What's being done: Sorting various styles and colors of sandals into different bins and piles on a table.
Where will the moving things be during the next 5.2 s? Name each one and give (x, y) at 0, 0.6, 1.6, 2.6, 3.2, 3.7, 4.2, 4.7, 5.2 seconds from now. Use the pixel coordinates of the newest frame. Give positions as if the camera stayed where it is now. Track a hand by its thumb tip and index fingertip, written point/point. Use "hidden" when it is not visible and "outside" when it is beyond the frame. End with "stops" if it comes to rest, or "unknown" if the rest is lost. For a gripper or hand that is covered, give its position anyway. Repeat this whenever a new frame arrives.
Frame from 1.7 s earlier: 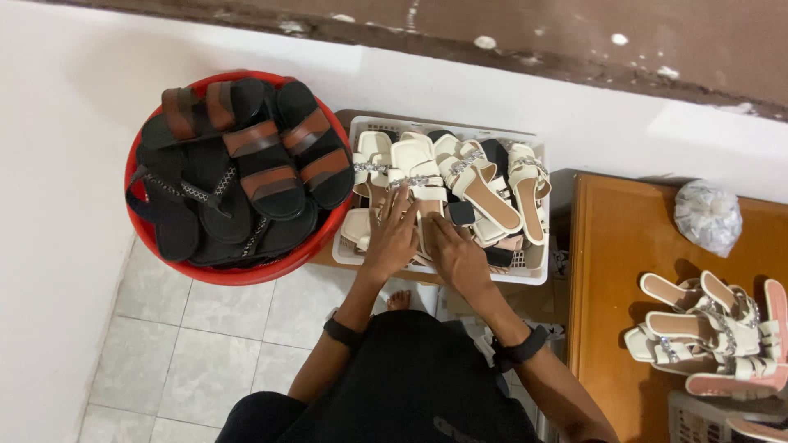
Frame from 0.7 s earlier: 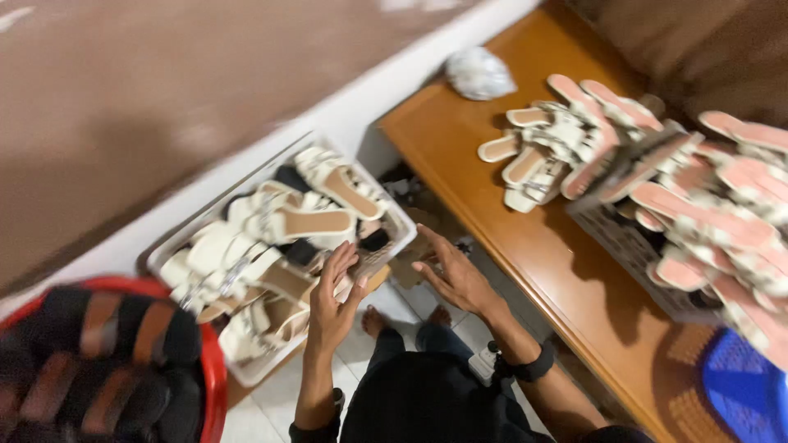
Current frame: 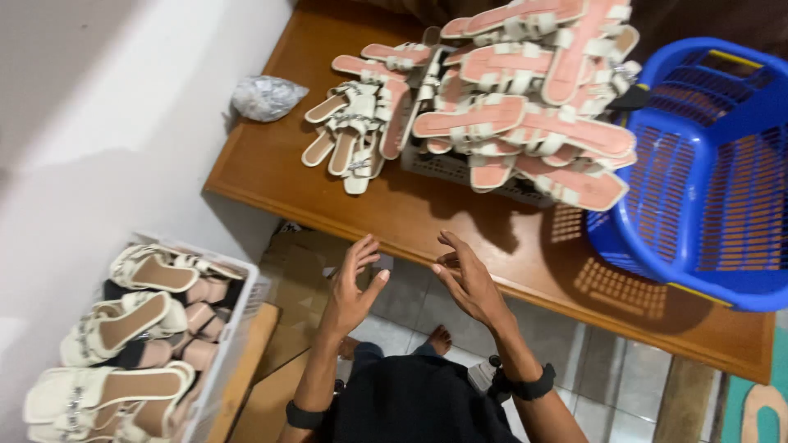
cream slide sandal with silver chain: (468, 119) (468, 119) (471, 110) (427, 238) (292, 394) outside outside outside outside
left hand: (385, 272)/(368, 236) (476, 228)/(459, 193) (474, 139)/(466, 86) (405, 238)/(416, 235) (293, 428)/(250, 416) outside outside outside outside
right hand: (434, 269)/(442, 231) (519, 231)/(532, 195) (507, 113)/(515, 99) (451, 242)/(443, 218) (306, 367)/(296, 351) outside outside outside outside

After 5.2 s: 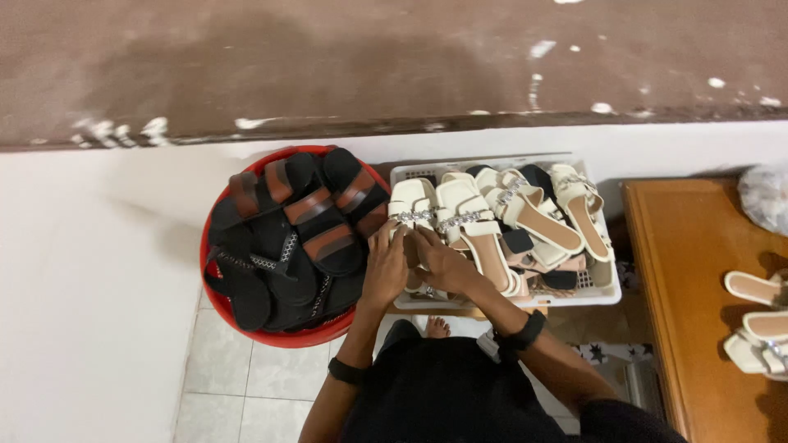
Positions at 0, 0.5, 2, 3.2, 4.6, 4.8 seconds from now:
left hand: (401, 255)/(404, 226) (411, 259)/(403, 231) (460, 372)/(469, 328) outside outside outside
right hand: (416, 273)/(412, 226) (419, 282)/(413, 231) outside outside outside outside

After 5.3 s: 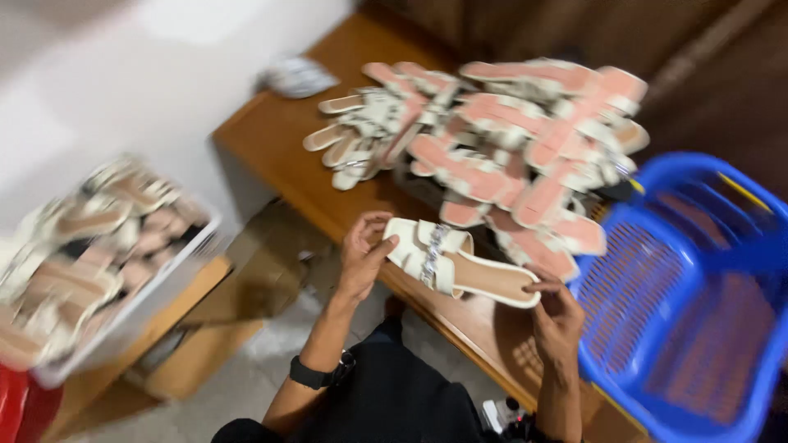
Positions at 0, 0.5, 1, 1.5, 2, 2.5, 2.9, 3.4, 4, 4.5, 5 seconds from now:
cream slide sandal with silver chain: (458, 262) (315, 317) (189, 332) (127, 292) (118, 263) (142, 254) (145, 253) (159, 248) stops
left hand: (398, 239)/(391, 216) (230, 331)/(222, 314) (106, 379)/(99, 363) (45, 332)/(36, 321) (39, 285)/(35, 271) (88, 266)/(85, 260) (88, 262)/(81, 253) (94, 263)/(84, 250) (41, 290)/(39, 268) (113, 302)/(142, 271) (266, 289)/(279, 258)
right hand: (529, 293)/(528, 290) (378, 310)/(375, 296) (230, 303)/(224, 280) (156, 281)/(150, 243) (132, 263)/(126, 224) (137, 258)/(125, 226) (146, 264)/(128, 226) (162, 267)/(138, 233) (112, 271)/(126, 224) (195, 305)/(227, 262) (339, 316)/(364, 280)

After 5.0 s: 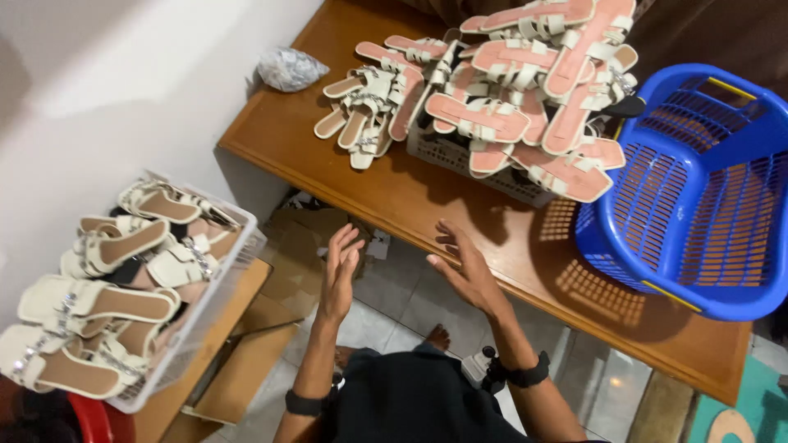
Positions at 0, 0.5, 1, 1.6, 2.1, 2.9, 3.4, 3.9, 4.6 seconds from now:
cream slide sandal with silver chain: (478, 117) (478, 117) (478, 117) (488, 124) (488, 130) (389, 227) (314, 278) (234, 330) (144, 262)
left hand: (351, 252)/(348, 226) (456, 219)/(444, 199) (466, 161)/(456, 146) (482, 133)/(492, 93) (480, 136)/(491, 86) (432, 239)/(389, 203) (272, 322)/(262, 306) (157, 369)/(167, 352) (134, 279)/(68, 273)
right hand: (428, 259)/(439, 222) (543, 240)/(554, 209) (538, 181)/(552, 150) (505, 128)/(517, 85) (519, 131)/(523, 83) (442, 244)/(421, 207) (359, 268)/(346, 248) (238, 334)/(225, 324) (144, 275)/(116, 236)

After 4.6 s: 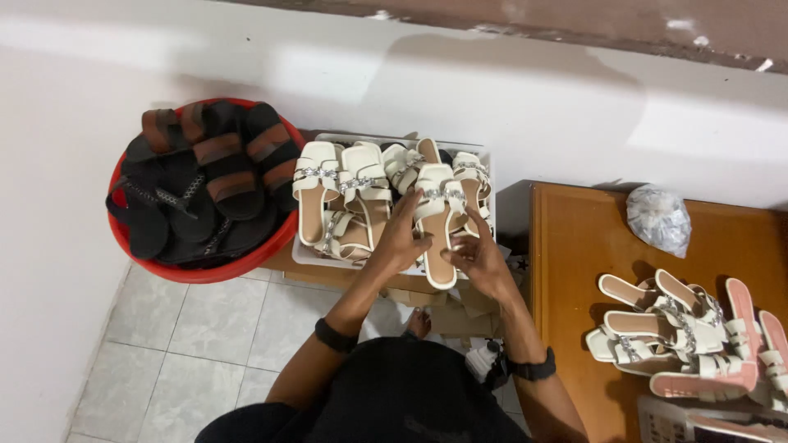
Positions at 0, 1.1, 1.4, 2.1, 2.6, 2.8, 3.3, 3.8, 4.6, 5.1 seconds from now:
cream slide sandal with silver chain: (438, 221) (438, 207) (443, 200) (436, 209) stops
cream slide sandal with silver chain: (766, 437) (766, 437) (766, 437) (766, 437) (766, 437) (766, 437) (766, 437) (766, 437) (766, 437) (725, 413)
left hand: (430, 238)/(419, 188) (443, 231)/(439, 181) (441, 226)/(443, 177) (447, 237)/(450, 203) (467, 287)/(482, 256) (470, 331)/(493, 301) (491, 438)/(520, 413) outside outside outside/(737, 427)
right hand: (444, 257)/(467, 210) (450, 222)/(446, 185) (456, 214)/(465, 180) (501, 256)/(519, 231) (531, 340)/(562, 317) (520, 400)/(557, 382) outside outside outside outside

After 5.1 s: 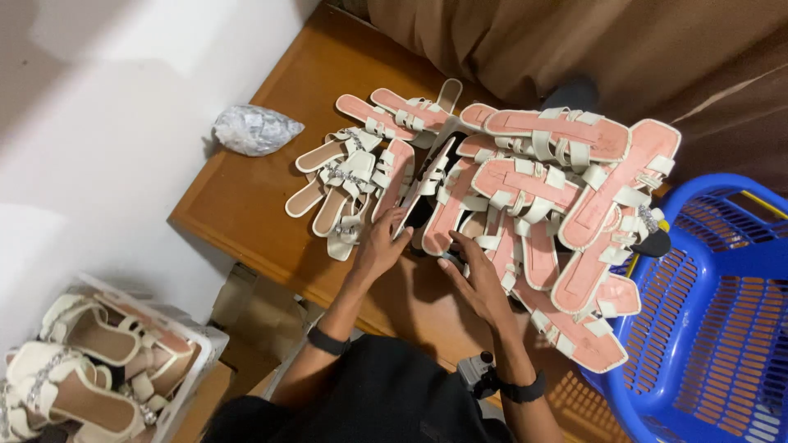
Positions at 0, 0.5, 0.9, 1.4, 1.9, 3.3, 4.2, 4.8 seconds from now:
cream slide sandal with silver chain: (422, 185) (416, 173) (396, 200) (348, 314) (255, 425) outside outside outside
left hand: (409, 229)/(402, 209) (392, 217)/(391, 205) (380, 256)/(378, 238) (355, 397)/(348, 365) outside outside outside outside
right hand: (442, 262)/(453, 232) (430, 247)/(438, 224) (413, 270)/(416, 241) (366, 370)/(361, 335) outside/(279, 428) outside outside outside

